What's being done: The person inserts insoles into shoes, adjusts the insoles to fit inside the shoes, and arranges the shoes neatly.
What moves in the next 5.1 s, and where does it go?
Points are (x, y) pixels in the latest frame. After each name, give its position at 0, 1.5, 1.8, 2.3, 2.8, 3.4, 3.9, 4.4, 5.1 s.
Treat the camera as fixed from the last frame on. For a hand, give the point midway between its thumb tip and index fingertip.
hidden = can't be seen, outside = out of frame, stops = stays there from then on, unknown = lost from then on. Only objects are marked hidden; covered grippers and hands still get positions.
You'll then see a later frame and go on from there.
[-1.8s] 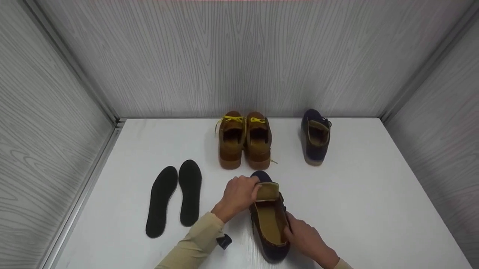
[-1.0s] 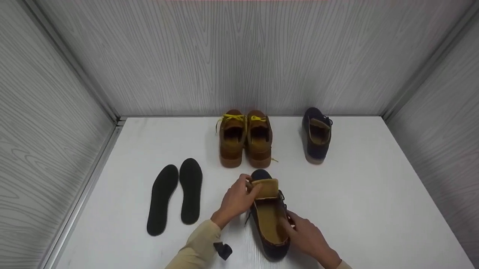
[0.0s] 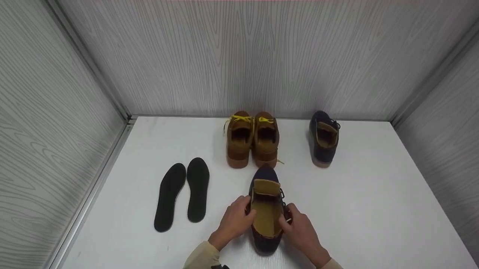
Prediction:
black insole: (168, 196) (170, 194) (171, 194) (171, 196) (167, 199) (167, 201) (168, 200) (168, 200) (192, 202)
left hand: (251, 204) (166, 187) (167, 193) (166, 194) (162, 197) (162, 198) (163, 197) (162, 195) (188, 196)

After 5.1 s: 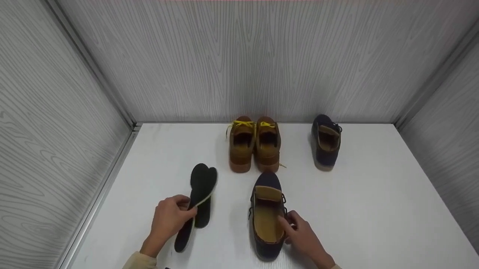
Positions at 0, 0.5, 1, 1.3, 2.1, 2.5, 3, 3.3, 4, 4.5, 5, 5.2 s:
navy blue shoe: (268, 216) (268, 215) (268, 205) (268, 205) (269, 207) (269, 209) (268, 212) (268, 211) stops
black insole: (195, 207) (227, 233) (245, 236) (256, 235) (264, 228) (266, 241) hidden hidden hidden hidden hidden hidden
left hand: (190, 201) (223, 231) (244, 231) (252, 240) (262, 224) (268, 211) (270, 203) (269, 202) (267, 220) (267, 225) stops

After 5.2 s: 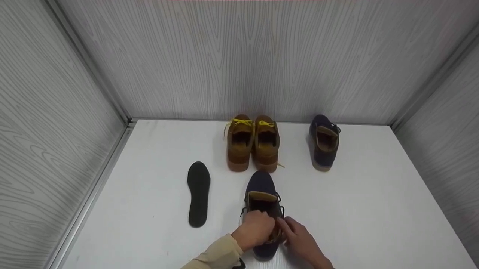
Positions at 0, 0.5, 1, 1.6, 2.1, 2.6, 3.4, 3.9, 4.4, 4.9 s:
navy blue shoe: (263, 209) (264, 215) (264, 215) (264, 216) (263, 217) (264, 216) (263, 217) (263, 216) (264, 216) (281, 208)
left hand: (262, 226) (254, 192) (249, 194) (251, 199) (251, 205) (253, 206) (255, 206) (249, 223) (255, 222) (273, 217)
right hand: (275, 219) (275, 203) (266, 198) (266, 200) (264, 204) (266, 207) (265, 206) (272, 222) (270, 225) (285, 220)

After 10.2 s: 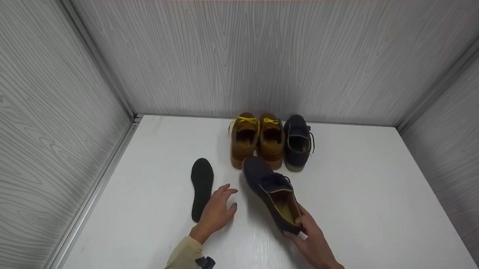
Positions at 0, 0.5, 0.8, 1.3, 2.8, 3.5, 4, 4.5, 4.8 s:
navy blue shoe: (272, 194) (266, 203) (265, 205) (261, 208) stops
left hand: (233, 193) (231, 194) (232, 194) (244, 188) (256, 176) (202, 179) (200, 183) (200, 185) (197, 186)
right hand: (286, 225) (277, 231) (270, 234) (276, 206) (270, 201) stops

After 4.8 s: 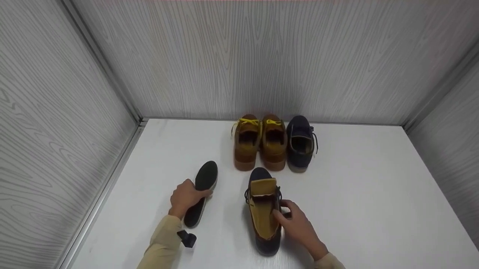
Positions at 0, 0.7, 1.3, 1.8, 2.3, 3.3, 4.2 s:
black insole: (201, 194) (220, 209) (242, 232) (251, 231) (251, 226) hidden hidden
left hand: (200, 188) (218, 199) (238, 226) (248, 222) (251, 221) (261, 205) (261, 215)

